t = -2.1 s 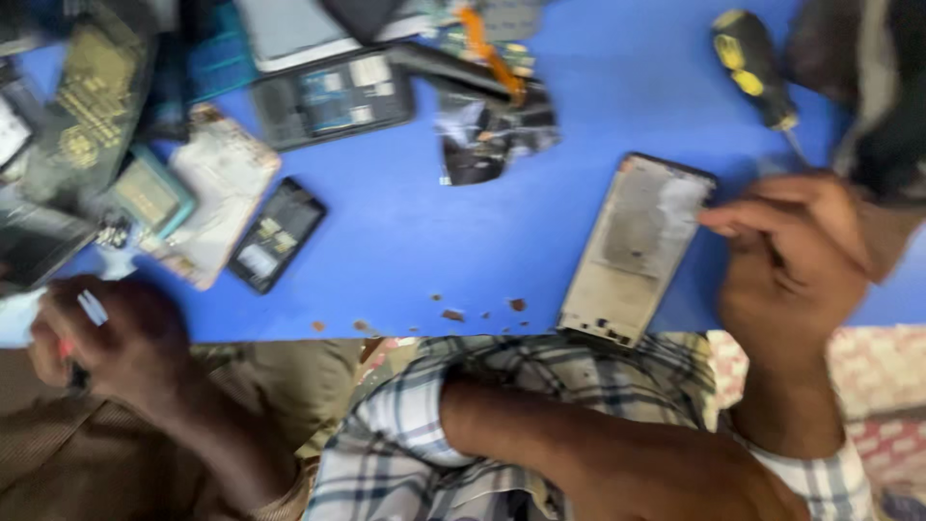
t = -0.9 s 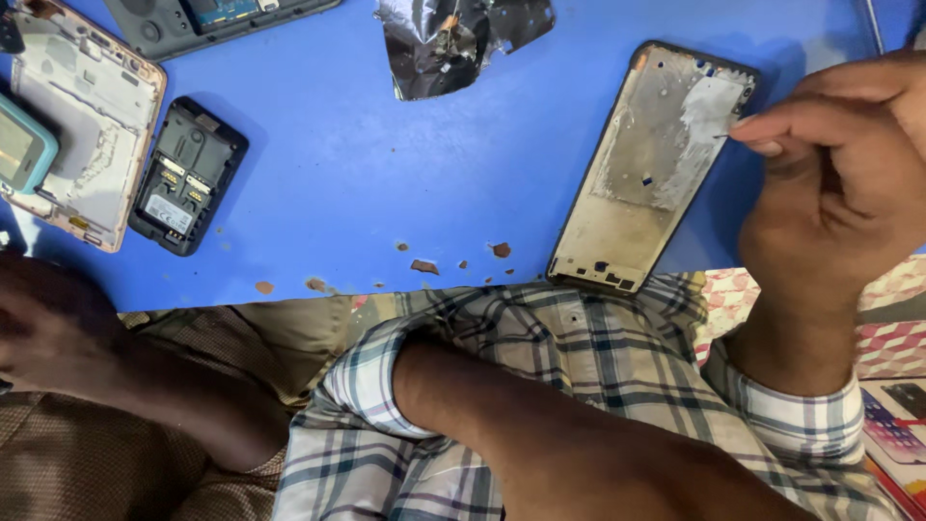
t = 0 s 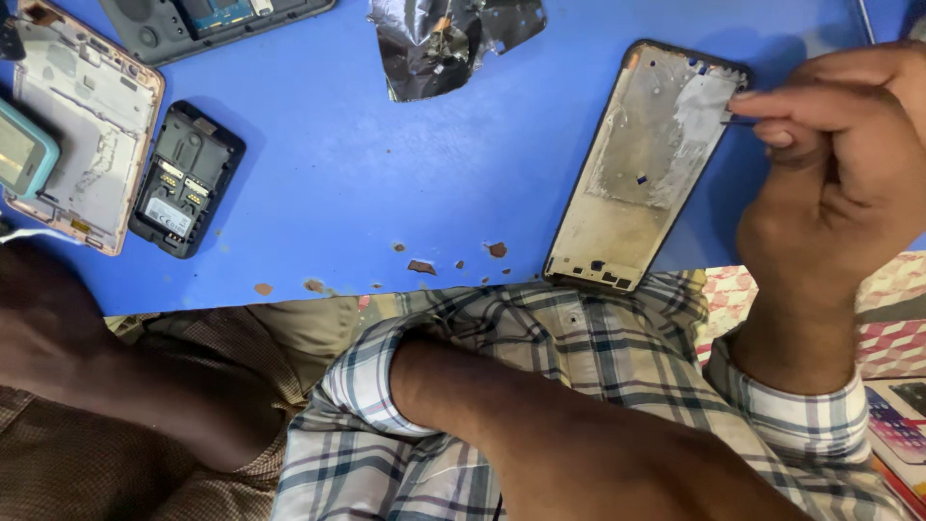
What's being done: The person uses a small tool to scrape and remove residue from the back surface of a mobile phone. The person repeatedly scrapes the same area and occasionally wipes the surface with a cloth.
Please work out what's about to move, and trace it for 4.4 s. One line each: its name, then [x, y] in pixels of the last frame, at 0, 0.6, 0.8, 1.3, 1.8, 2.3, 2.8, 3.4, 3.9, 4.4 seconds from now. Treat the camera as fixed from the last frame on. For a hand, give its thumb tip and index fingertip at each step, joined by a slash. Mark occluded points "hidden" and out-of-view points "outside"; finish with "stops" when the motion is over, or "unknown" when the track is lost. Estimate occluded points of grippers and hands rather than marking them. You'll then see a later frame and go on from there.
silver phone frame with black rim: [647, 166] [662, 182] [663, 189] [692, 191] [692, 191] [671, 193] [639, 211] [662, 199] [660, 182] [655, 175]
small metal scraper blade: [739, 120] [758, 123] [765, 124] [786, 126] [730, 154] [705, 142] hidden hidden [690, 136] [688, 140]
left hand: outside [755, 222]/[749, 149] [760, 191]/[754, 156] [635, 110]/[608, 125] [660, 212]/[626, 153] [657, 257]/[655, 127] [625, 230]/[624, 124] [646, 237]/[638, 129] [653, 238]/[655, 105] [648, 235]/[645, 103]
right hand: [774, 129]/[752, 117] [781, 140]/[805, 137] [770, 151]/[807, 142] [794, 169]/[823, 147] [749, 144]/[762, 131] [727, 155]/[722, 134] [736, 198]/[732, 176] [702, 198]/[708, 174] [722, 145]/[714, 122] [734, 152]/[715, 123]

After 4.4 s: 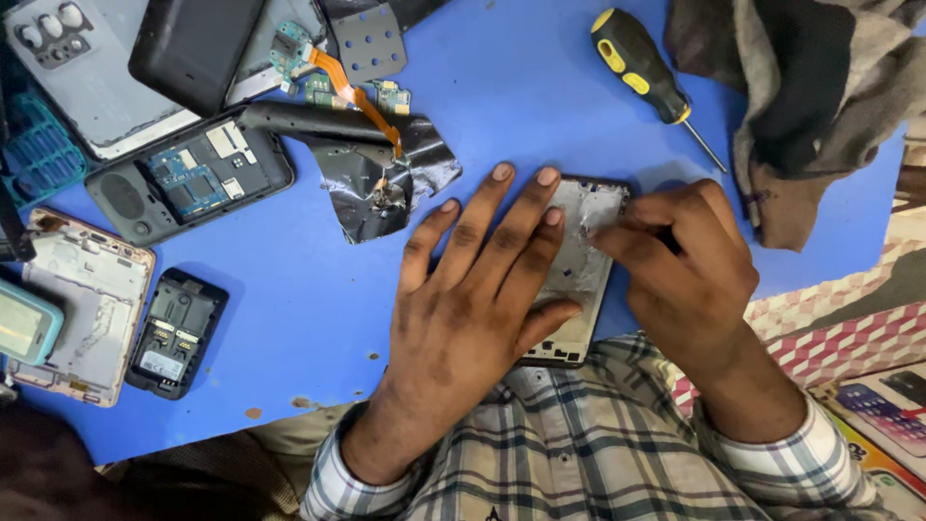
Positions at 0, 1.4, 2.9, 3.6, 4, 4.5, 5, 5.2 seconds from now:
right hand: [627, 238]/[604, 224] [628, 222]/[603, 218] [632, 216]/[609, 213] [629, 228]/[605, 220] [632, 224]/[608, 220] [631, 232]/[607, 225] [632, 235]/[608, 227] [629, 240]/[604, 230]

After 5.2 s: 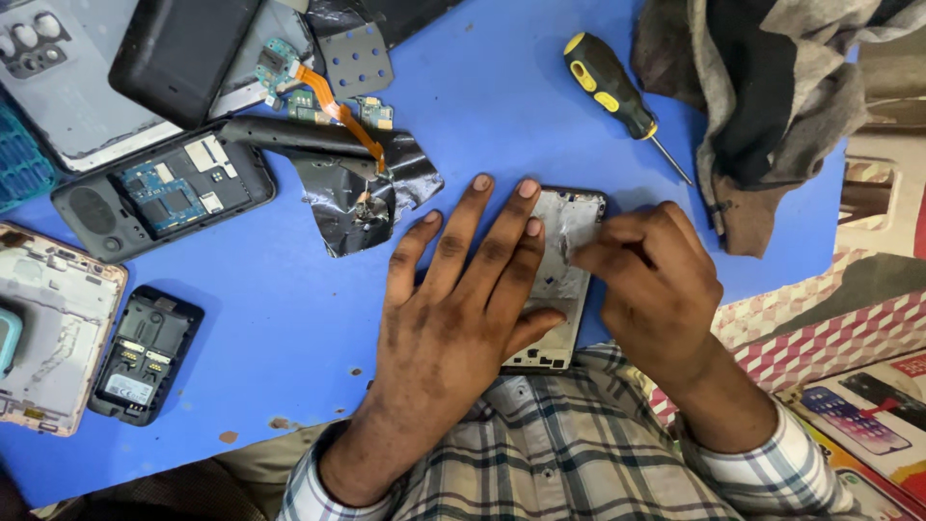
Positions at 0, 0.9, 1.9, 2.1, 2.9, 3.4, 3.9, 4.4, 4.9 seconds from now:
small metal scraper blade: [570, 256] [566, 267] [563, 257] [558, 276] [559, 258] [561, 254] [556, 273] stops
right hand: [606, 252]/[584, 243] [604, 266]/[580, 254] [598, 264]/[574, 253] [592, 269]/[570, 260] [597, 263]/[570, 251] [597, 260]/[570, 249] [592, 269]/[567, 259] [585, 274]/[559, 263] [580, 272]/[558, 265]

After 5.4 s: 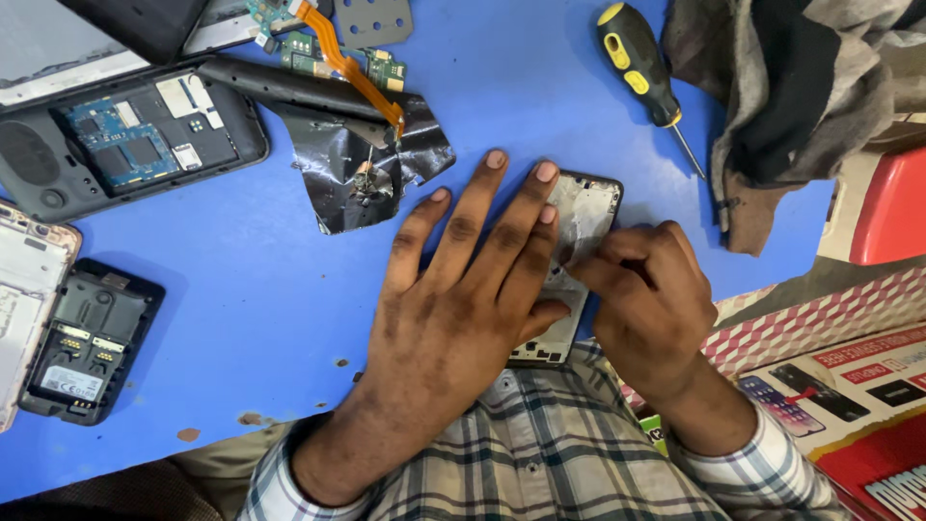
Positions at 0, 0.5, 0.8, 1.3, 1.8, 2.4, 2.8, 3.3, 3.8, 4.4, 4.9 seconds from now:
small metal scraper blade: [566, 266] [562, 285] [564, 281] [559, 290] [561, 278] [560, 284] [563, 277] [565, 277] [566, 285] [568, 271] [563, 285]

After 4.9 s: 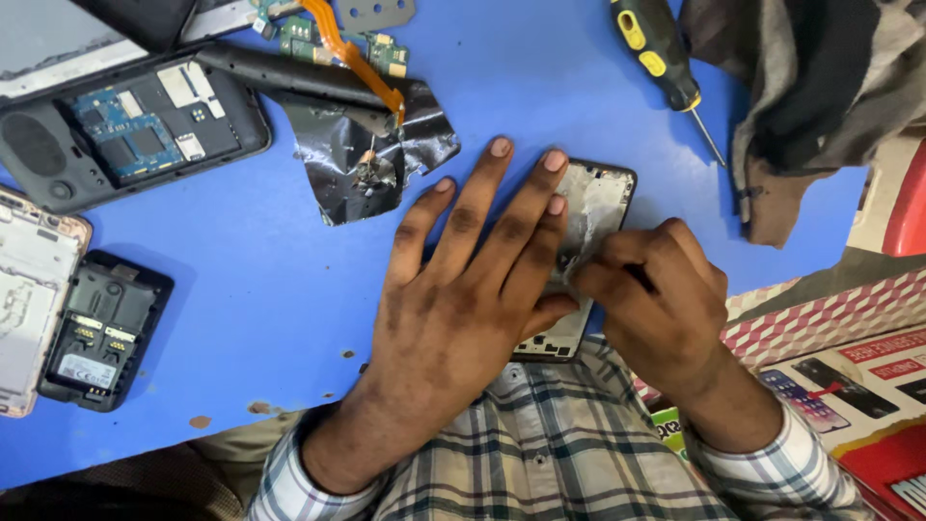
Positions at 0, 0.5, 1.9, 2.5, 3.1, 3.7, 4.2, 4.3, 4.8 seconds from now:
small metal scraper blade: [570, 275] [575, 281] [573, 272] [564, 283] [566, 279] [565, 291] [563, 294] [572, 281] [584, 266]
right hand: [602, 267]/[584, 262] [602, 272]/[587, 266] [596, 275]/[580, 267] [592, 276]/[576, 273] [594, 272]/[575, 267] [590, 281]/[578, 277] [594, 285]/[576, 280] [595, 284]/[579, 277] [606, 273]/[590, 264]

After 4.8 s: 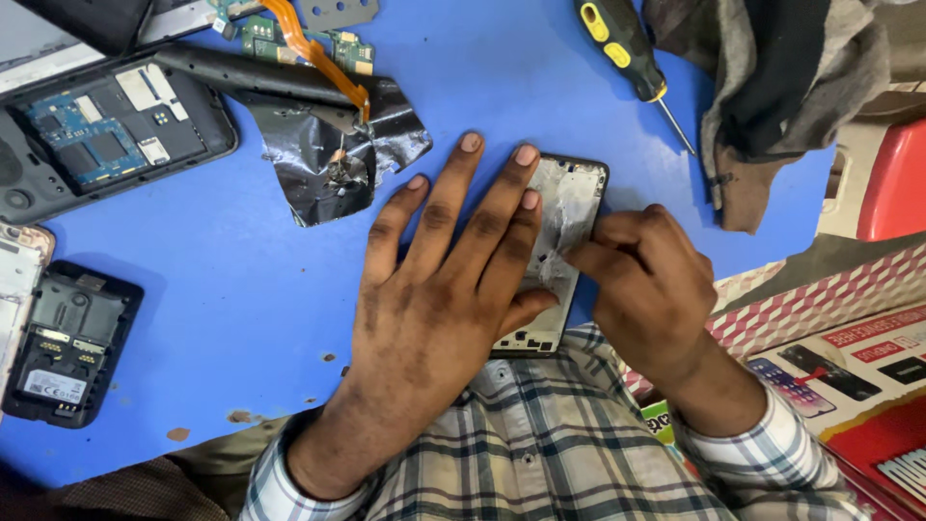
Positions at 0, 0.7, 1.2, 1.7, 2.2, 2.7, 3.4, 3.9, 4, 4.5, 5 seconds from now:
small metal scraper blade: [564, 255] [642, 249] [666, 231] hidden hidden hidden hidden hidden hidden hidden hidden
left hand: [550, 306]/[523, 203] [561, 302]/[543, 212] [584, 283]/[598, 242] [601, 275]/[593, 267] [770, 389]/[817, 348] [772, 380]/[774, 337] [662, 336]/[663, 311] [494, 332]/[486, 317] [486, 327]/[476, 313] [503, 335]/[483, 318] [503, 307]/[476, 302]
right hand: [587, 262]/[570, 252] [661, 236]/[668, 233] [685, 228]/[688, 219] [712, 249]/[718, 229] [853, 350]/[843, 340] [745, 350]/[765, 343] outside [794, 242]/[798, 212] [781, 253]/[771, 219] [779, 255]/[772, 247] [579, 319]/[597, 273]

